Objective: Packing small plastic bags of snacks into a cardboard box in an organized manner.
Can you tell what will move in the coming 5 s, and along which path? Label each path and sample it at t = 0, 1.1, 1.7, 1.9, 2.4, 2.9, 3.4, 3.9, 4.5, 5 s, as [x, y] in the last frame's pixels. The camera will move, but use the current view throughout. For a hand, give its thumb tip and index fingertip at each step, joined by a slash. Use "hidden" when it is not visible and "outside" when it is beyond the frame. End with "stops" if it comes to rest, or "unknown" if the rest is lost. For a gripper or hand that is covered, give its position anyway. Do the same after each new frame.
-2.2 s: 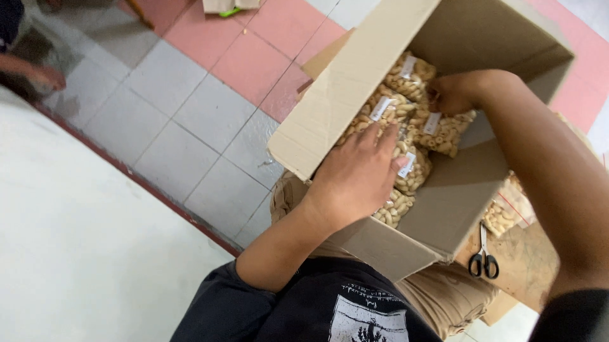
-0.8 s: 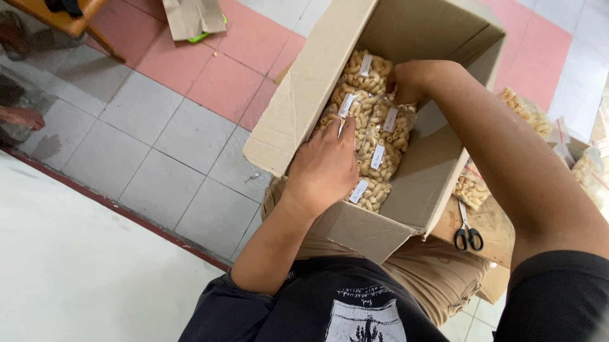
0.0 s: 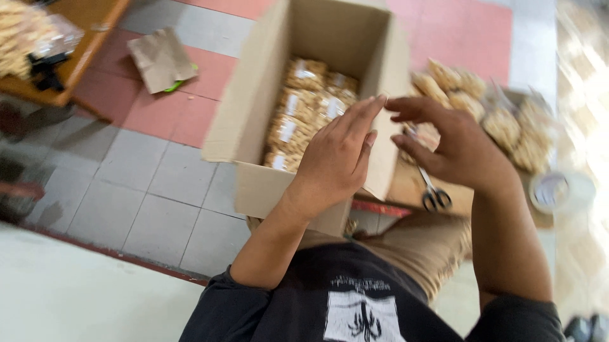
clear bag of snacks: hidden [460, 118] [465, 125] [488, 147] [488, 173] [490, 176] [479, 178] [482, 171] [477, 178] [477, 171]
clear bag of snacks: hidden [435, 147] [427, 135] stops
left hand: [369, 132]/[385, 92] [465, 180]/[460, 164] [453, 168]/[445, 151] [470, 166]/[451, 159] [482, 169]/[481, 172] [479, 172]/[480, 165] [469, 175]/[466, 163] [477, 192]/[467, 167] [475, 189]/[454, 138] [472, 174]/[462, 154]
right hand: [391, 140]/[386, 102] [469, 165]/[476, 154] [474, 142]/[476, 135] [490, 169]/[490, 165] [504, 198]/[515, 170] [490, 182]/[496, 177] [478, 170]/[487, 169] [495, 164]/[514, 151] [484, 190]/[496, 166] [482, 174]/[504, 158]

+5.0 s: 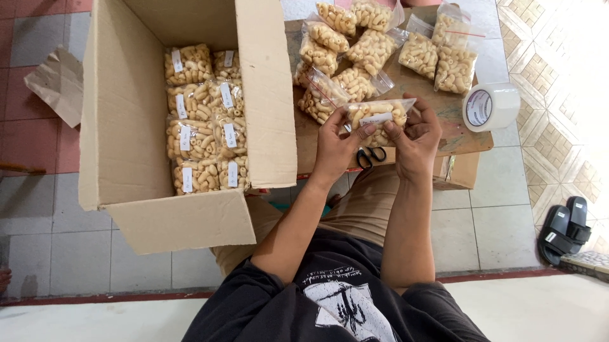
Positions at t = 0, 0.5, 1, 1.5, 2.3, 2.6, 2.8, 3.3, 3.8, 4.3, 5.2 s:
clear bag of snacks: [377, 122] [368, 120] [369, 122] [368, 116] [364, 117] [360, 108] [358, 111] [343, 101] [275, 64] [198, 42] [228, 65]
left hand: [375, 126]/[363, 106] [364, 118]/[351, 104] [363, 112]/[352, 101] [354, 108]/[351, 99] [356, 101]/[344, 87] [343, 96]/[342, 90] [340, 100]/[339, 92] [334, 113]/[324, 91] [284, 183]/[224, 133] [166, 121]/[163, 94] [224, 141]/[226, 100]
right hand: [386, 122]/[407, 96] [388, 115]/[391, 102] [384, 116]/[394, 101] [380, 109]/[389, 101] [380, 104]/[388, 97] [381, 95]/[381, 92] [377, 97]/[378, 93] [362, 85]/[365, 82] [287, 38]/[292, 17] [178, 35]/[204, 16] [216, 73]/[219, 50]

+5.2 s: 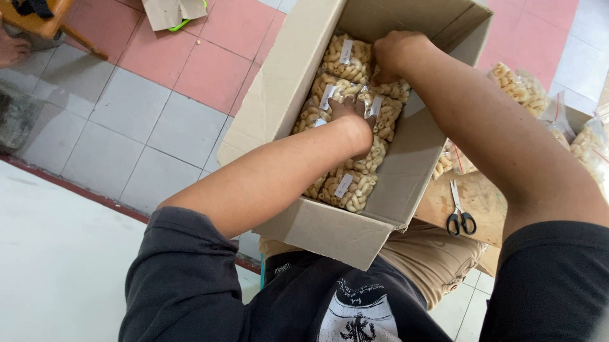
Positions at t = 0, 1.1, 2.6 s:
clear bag of snacks: [392, 84] [406, 86] [406, 86]
clear bag of snacks: [499, 157] [499, 157] [533, 216]
left hand: [359, 158]/[374, 117] [499, 152]/[524, 95] [518, 231]/[503, 210]
right hand: [375, 85]/[386, 62] [531, 109]/[548, 103] [518, 243]/[532, 220]

